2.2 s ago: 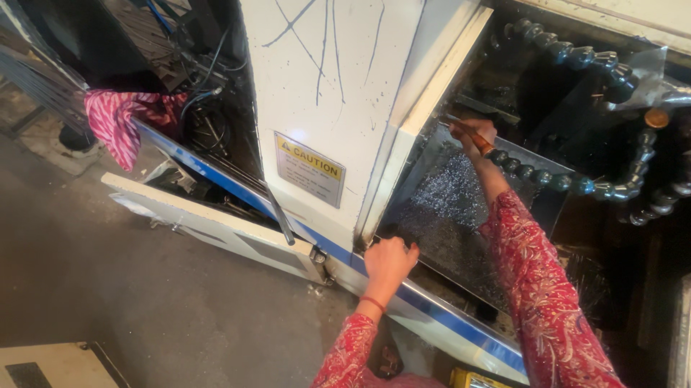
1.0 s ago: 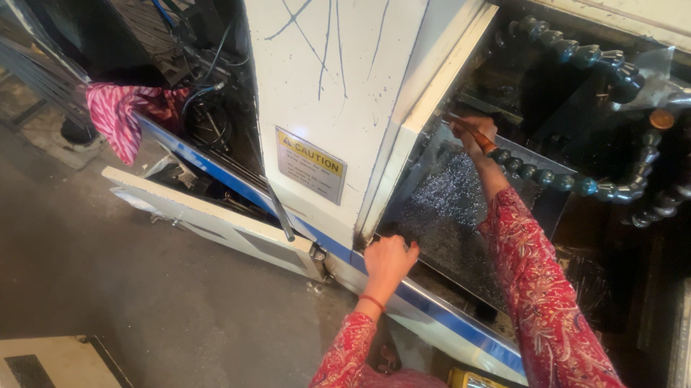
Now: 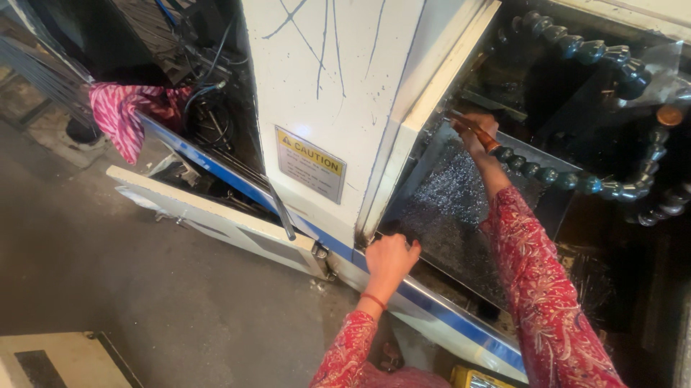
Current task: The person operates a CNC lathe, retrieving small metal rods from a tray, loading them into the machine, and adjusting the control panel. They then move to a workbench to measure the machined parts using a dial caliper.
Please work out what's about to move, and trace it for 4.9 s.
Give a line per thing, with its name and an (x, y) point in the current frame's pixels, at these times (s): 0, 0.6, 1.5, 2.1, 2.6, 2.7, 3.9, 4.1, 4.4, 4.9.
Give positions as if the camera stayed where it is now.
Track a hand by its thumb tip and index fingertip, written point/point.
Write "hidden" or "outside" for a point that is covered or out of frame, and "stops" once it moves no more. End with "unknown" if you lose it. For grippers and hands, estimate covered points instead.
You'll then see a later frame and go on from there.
small machined metal rod: (450, 114) (450, 114) (444, 183) (438, 262) (384, 290) (351, 301) (138, 222) (75, 132) (49, 114) (98, 108)
silver keyhole-slot gauge plate: (377, 236) (377, 236) (398, 246) (415, 254) (372, 284) (344, 292) (153, 192) (132, 181) (117, 132) (102, 113)
left hand: (417, 241)/(402, 252) (417, 240)/(402, 252) (418, 239)/(403, 247) (405, 223)/(410, 233) (356, 250)/(366, 267) (330, 260)/(341, 274) (118, 199)/(130, 212) (120, 160)/(129, 164) (114, 106)/(114, 115) (105, 89)/(108, 101)
right hand: (456, 123)/(456, 122) (457, 120)/(454, 121) (484, 250)/(473, 242) (446, 260)/(440, 254) (387, 288)/(387, 278) (356, 301)/(358, 291) (116, 212)/(136, 218) (81, 133)/(82, 139) (47, 119)/(53, 111) (88, 116)/(94, 111)

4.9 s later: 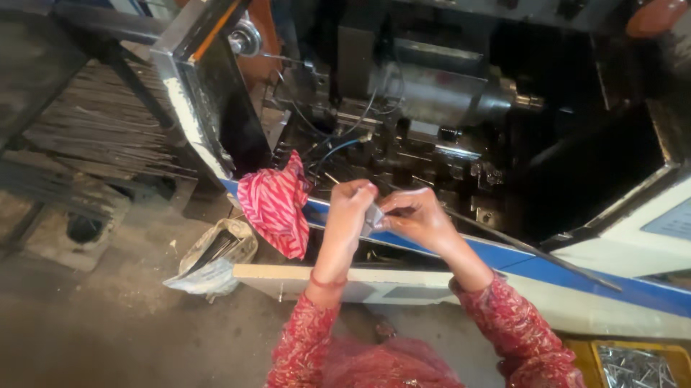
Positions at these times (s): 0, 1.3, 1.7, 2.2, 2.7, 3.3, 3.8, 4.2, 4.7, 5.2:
small machined metal rod: (389, 214) (403, 239) (407, 248) (464, 270) outside outside outside outside hidden hidden
silver keyhole-slot gauge plate: (374, 218) (389, 240) (390, 239) (442, 263) outside outside outside outside hidden hidden
left hand: (372, 190)/(376, 202) (389, 206)/(391, 223) (392, 209)/(395, 221) (449, 235)/(446, 250) outside outside outside outside unknown
right hand: (380, 227)/(379, 220) (398, 248)/(399, 239) (406, 251)/(401, 244) (451, 267)/(451, 266) outside outside outside unknown

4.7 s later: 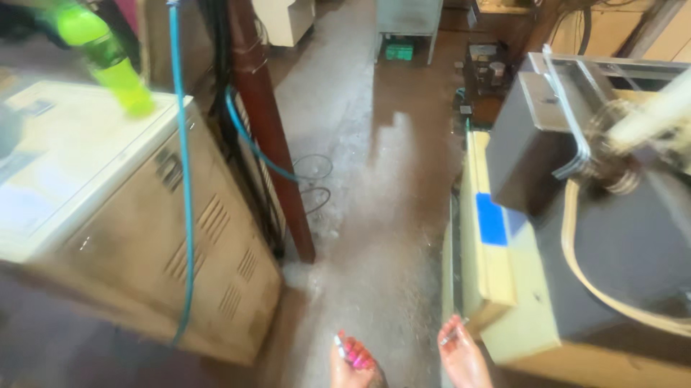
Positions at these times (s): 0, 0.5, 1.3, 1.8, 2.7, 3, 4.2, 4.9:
small machined metal rod: (450, 335) (395, 175) (436, 83) (420, 16) outside outside outside outside
silver keyhole-slot gauge plate: (342, 348) (339, 150) (376, 55) (370, 27) outside outside outside outside
left hand: (339, 329)/(344, 349) (345, 149)/(341, 159) (372, 61)/(374, 64) (368, 31)/(369, 35) outside outside outside outside
right hand: (462, 321)/(455, 313) (405, 166)/(401, 164) (439, 74)/(440, 76) (421, 14)/(420, 16) outside outside outside outside

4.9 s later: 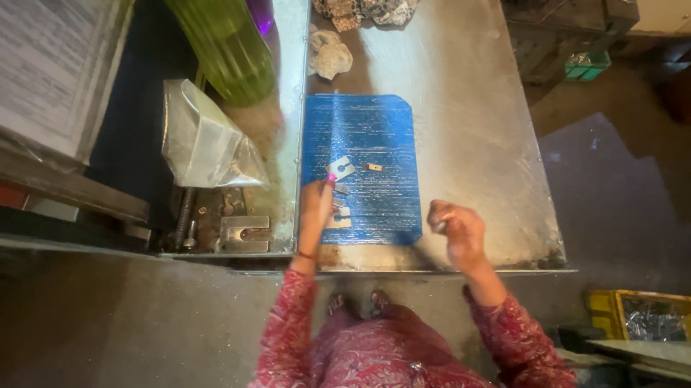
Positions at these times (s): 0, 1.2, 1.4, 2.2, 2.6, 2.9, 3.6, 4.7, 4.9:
small machined metal rod: (441, 225) (428, 236) (425, 237) (399, 214) (406, 216) (411, 217) (410, 218) (422, 237) (424, 239)
silver keyhole-slot gauge plate: (341, 168) (381, 156) (380, 164) (384, 203) (384, 200) (389, 199) (394, 210) (419, 223) (402, 199)
left hand: (334, 177)/(335, 191) (388, 158)/(358, 143) (382, 178)/(368, 158) (383, 177)/(386, 192) (385, 177)/(381, 198) (386, 173)/(389, 182) (399, 180)/(398, 199) (428, 201)/(421, 219) (401, 178)/(408, 193)
right hand: (452, 221)/(432, 226) (432, 239)/(432, 233) (434, 242)/(430, 229) (398, 218)/(396, 210) (396, 235)/(398, 229) (412, 223)/(420, 219) (410, 219)/(409, 214) (399, 235)/(413, 241) (405, 233)/(424, 245)

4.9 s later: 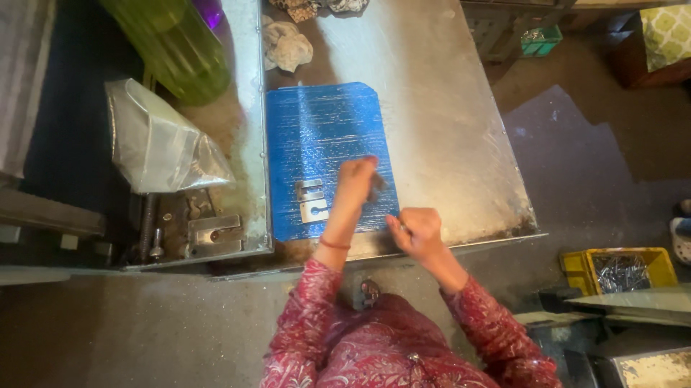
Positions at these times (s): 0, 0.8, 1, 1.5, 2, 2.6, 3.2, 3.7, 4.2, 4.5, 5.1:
small machined metal rod: (402, 221) (383, 208) (379, 210) (384, 225) (391, 244) (383, 203) (387, 213) (403, 223) (408, 220) (408, 225) (334, 235)
silver keyhole-slot gauge plate: (377, 184) (366, 202) (362, 204) (388, 213) (377, 190) (368, 198) (381, 206) (403, 210) (370, 190) (313, 164) hidden
left hand: (373, 164)/(381, 177) (370, 174)/(371, 191) (367, 178)/(368, 196) (392, 188)/(384, 203) (373, 170)/(377, 186) (368, 172)/(370, 183) (383, 180)/(382, 195) (406, 182)/(396, 197) (358, 162)/(368, 181) (312, 147)/(305, 157) (260, 224)/(266, 214)
right hand: (382, 217)/(402, 227) (373, 213)/(373, 206) (369, 216)/(369, 209) (369, 227)/(381, 231) (378, 226)/(397, 236) (377, 208)/(375, 200) (378, 217)/(380, 212) (383, 224)/(398, 232) (395, 214)/(403, 229) (392, 217)/(406, 232) (269, 163)/(279, 159)

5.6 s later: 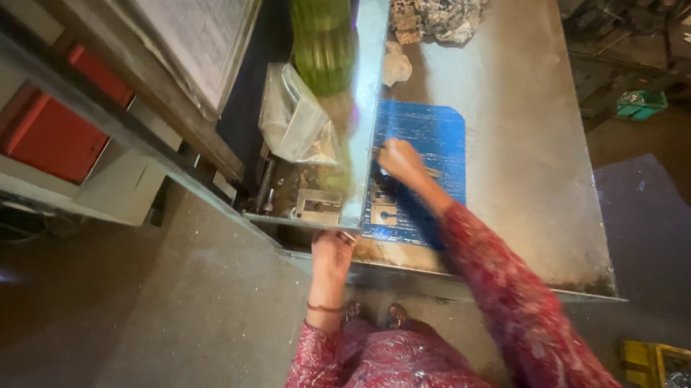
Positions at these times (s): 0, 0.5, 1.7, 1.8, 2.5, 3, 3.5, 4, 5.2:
small machined metal rod: (347, 236) (395, 197) (404, 195) (411, 195) (416, 193) (428, 203) (436, 212) stops
dial caliper: hidden (443, 181) (468, 221) (470, 225) (472, 229) (483, 237) (491, 242) (486, 241) (492, 244)
left hand: (332, 220)/(336, 212) (411, 191)/(410, 197) (418, 201)/(404, 168) (426, 204)/(408, 166) (436, 205)/(417, 161) (445, 214)/(433, 172) (453, 225)/(438, 174) (440, 214)/(432, 177) (446, 218)/(441, 181)
right hand: (379, 150)/(385, 154) (450, 198)/(478, 192) (470, 253)/(479, 244) (471, 255)/(479, 238) (465, 254)/(480, 239) (474, 255)/(490, 249) (475, 259)/(500, 252) (475, 259)/(494, 247) (478, 262)/(503, 257)

